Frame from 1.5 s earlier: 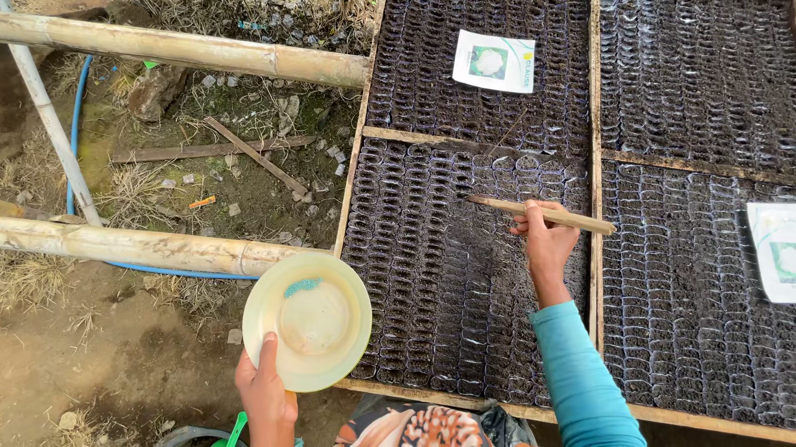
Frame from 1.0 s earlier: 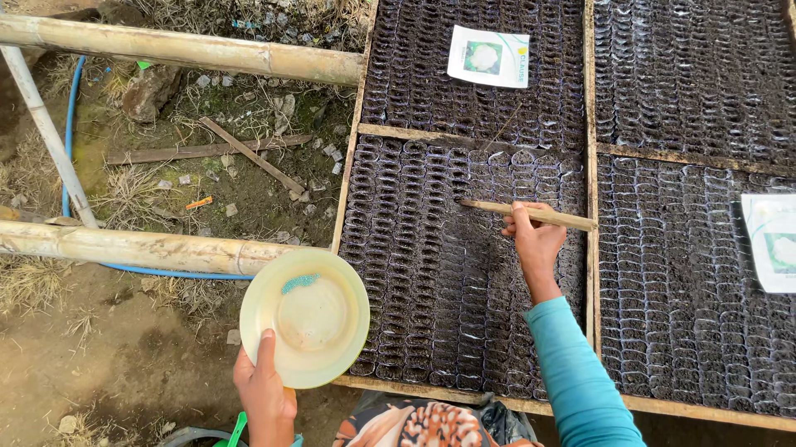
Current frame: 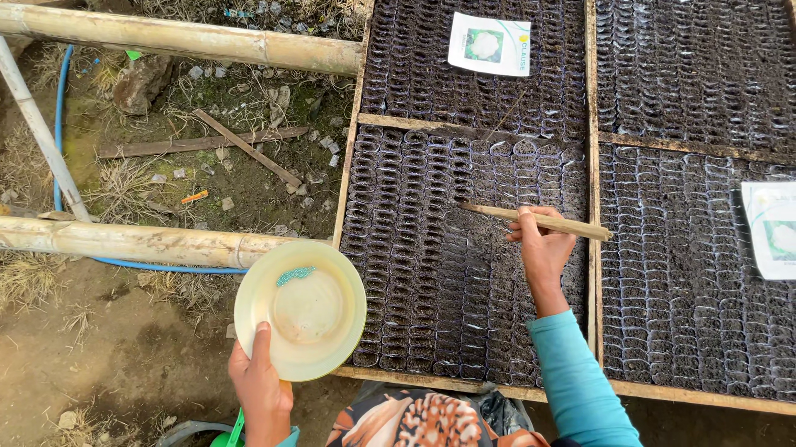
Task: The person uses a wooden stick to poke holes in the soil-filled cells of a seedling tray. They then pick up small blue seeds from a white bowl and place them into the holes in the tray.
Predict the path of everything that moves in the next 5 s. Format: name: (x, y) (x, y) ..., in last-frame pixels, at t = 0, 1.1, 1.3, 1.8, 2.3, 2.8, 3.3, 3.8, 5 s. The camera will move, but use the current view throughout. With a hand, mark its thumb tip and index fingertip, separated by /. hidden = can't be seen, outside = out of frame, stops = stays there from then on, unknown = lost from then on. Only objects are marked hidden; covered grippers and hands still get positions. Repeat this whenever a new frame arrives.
pointed wooden stick: (535, 220) (532, 235) (540, 238) (532, 243) (529, 252) (543, 260) (529, 262) (526, 267) (536, 289)
right hand: (524, 207)/(523, 212) (520, 222)/(519, 225) (527, 226)/(524, 228) (520, 231)/(517, 234) (517, 239)/(516, 243) (527, 246)/(525, 250) (515, 252)/(513, 255) (512, 256)/(510, 259) (519, 276)/(517, 280)

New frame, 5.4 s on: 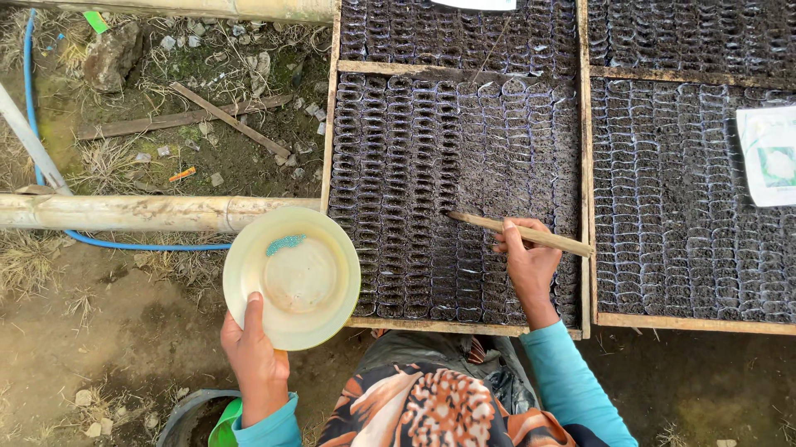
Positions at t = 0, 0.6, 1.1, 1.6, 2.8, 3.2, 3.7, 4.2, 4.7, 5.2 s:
pale plastic bowl with blue seeds: (291, 278) (289, 282) (284, 281) (282, 281) stops
pointed wooden stick: (521, 232) (516, 238) (518, 247) (532, 255) (519, 269) (519, 274) (531, 284) (526, 287) (522, 292) (524, 301)
left hand: (254, 296)/(250, 282) (251, 299)/(247, 285) (246, 298)/(243, 284) (243, 299)/(239, 284) stops
right hand: (508, 221)/(504, 224) (504, 227)/(503, 231) (505, 235)/(503, 241) (517, 242)/(515, 248) (508, 257)/(506, 263) (505, 263)/(504, 269) (515, 271)/(512, 278) (513, 274)/(511, 280) (510, 280)/(507, 287) (510, 289)/(509, 297)

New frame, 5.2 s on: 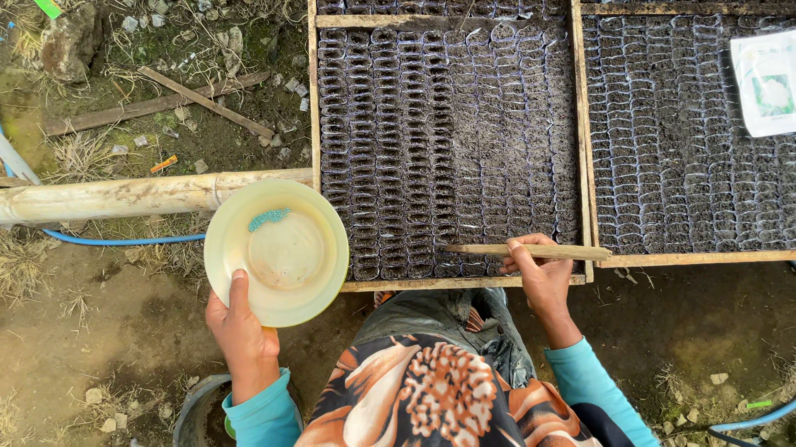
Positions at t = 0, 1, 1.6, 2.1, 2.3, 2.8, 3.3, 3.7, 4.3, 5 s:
pale plastic bowl with blue seeds: (276, 253) (273, 255) (271, 257) (277, 256) (287, 251) (306, 244) (312, 240) (307, 240) stops
pointed wooden stick: (527, 251) (529, 265) (528, 270) (571, 115) (544, 43) (520, 35) (525, 44) (539, 49) (537, 54) (541, 66)
left hand: (239, 274)/(233, 260) (237, 276)/(229, 259) (235, 272)/(231, 266) (239, 276)/(237, 267) (250, 268)/(249, 261) (270, 259)/(268, 251) stops
right hand: (512, 241)/(511, 249) (515, 255)/(512, 263) (512, 263)/(512, 264) (559, 102)/(557, 105) (532, 32)/(530, 34) (506, 24)/(506, 30) (512, 30)/(510, 39) (523, 38)/(520, 42) (525, 44)/(522, 49) (529, 55)/(528, 62)

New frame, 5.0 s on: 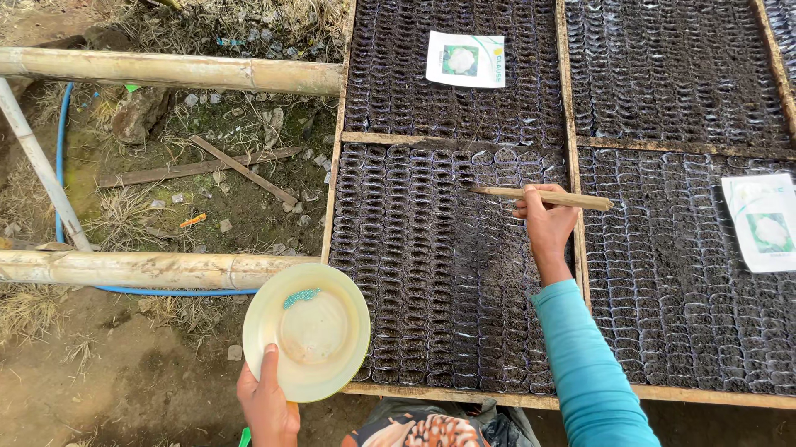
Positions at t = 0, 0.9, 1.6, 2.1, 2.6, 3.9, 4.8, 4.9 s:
pointed wooden stick: (540, 196) (536, 211) (538, 223) (541, 233) (546, 244) (550, 263) (543, 276) (540, 275)
right hand: (528, 186)/(528, 191) (524, 201)/(523, 205) (526, 212)/(525, 217) (530, 221)/(530, 226) (534, 231)/(535, 235) (536, 251)/(535, 253) (532, 264)/(531, 267) (528, 263)/(526, 266)

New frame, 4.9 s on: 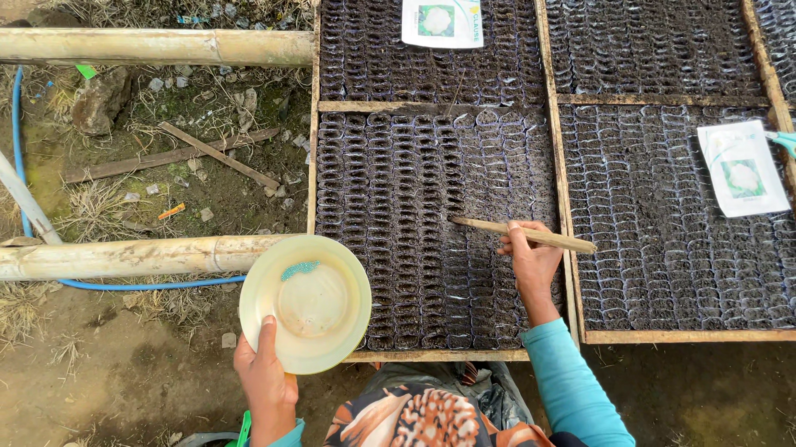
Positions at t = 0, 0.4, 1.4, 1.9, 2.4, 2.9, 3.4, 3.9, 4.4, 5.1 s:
pale plastic bowl with blue seeds: (305, 304) (304, 305) (306, 308) (308, 309) (305, 308) (307, 310) (306, 310) (308, 312) (304, 320) (307, 327)
pointed wooden stick: (524, 233) (536, 242) (527, 253) (527, 261) (541, 268) (532, 271) (530, 277) (540, 291) (545, 297) (543, 307)
left hand: (268, 321)/(264, 309) (267, 321)/(263, 308) (268, 325)/(265, 311) (271, 324)/(266, 311) (267, 325)/(264, 310) (269, 326)/(265, 312) (268, 326)/(265, 311) (270, 328)/(266, 314) (265, 335)/(263, 320) (269, 339)/(267, 335)
right hand: (511, 223)/(509, 226) (523, 230)/(522, 233) (513, 243)/(511, 246) (516, 250)/(513, 255) (526, 256)/(524, 260) (517, 259)/(516, 263) (518, 266)/(517, 271) (524, 278)/(521, 283) (529, 284)/(527, 287) (527, 293)/(530, 294)

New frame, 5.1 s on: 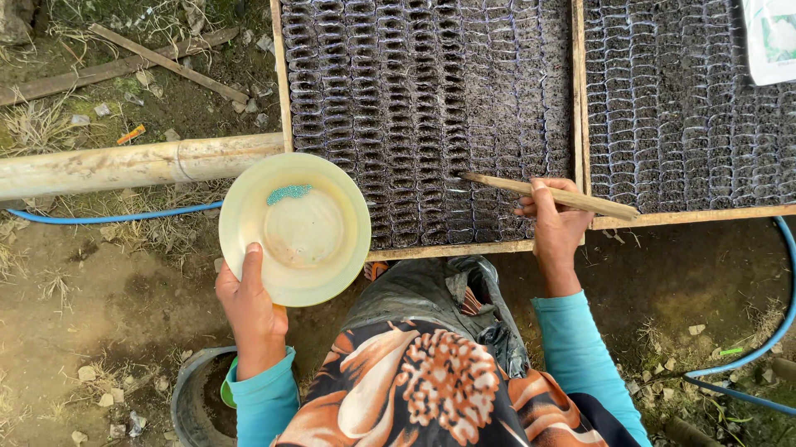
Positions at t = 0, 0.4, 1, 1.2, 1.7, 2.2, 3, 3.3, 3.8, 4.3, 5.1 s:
pale plastic bowl with blue seeds: (295, 230) (297, 232) (299, 231) (301, 229) (299, 230) (293, 231) (299, 230) (294, 231) (293, 231) (294, 228) (367, 157)
pointed wooden stick: (550, 194) (543, 202) (545, 211) (545, 211) (544, 221) (557, 229) (545, 238) (548, 239) (550, 242) (636, 108) (549, 40)
left hand: (255, 243)/(252, 240) (259, 244)/(254, 239) (261, 243)/(256, 239) (261, 241)/(256, 237) (260, 241)/(254, 237) (253, 245)/(248, 239) (258, 244)/(254, 239) (254, 245)/(250, 239) (252, 244)/(248, 238) (253, 244)/(250, 230) (317, 163)/(318, 151)
right hand: (534, 180)/(537, 181) (527, 190)/(527, 191) (531, 200)/(530, 201) (529, 200)/(530, 202) (527, 210)/(528, 211) (537, 217)/(540, 218) (529, 227)/(531, 227) (532, 227)/(533, 227) (531, 232)/(531, 233) (603, 107)/(620, 143) (420, 83)/(417, 74)

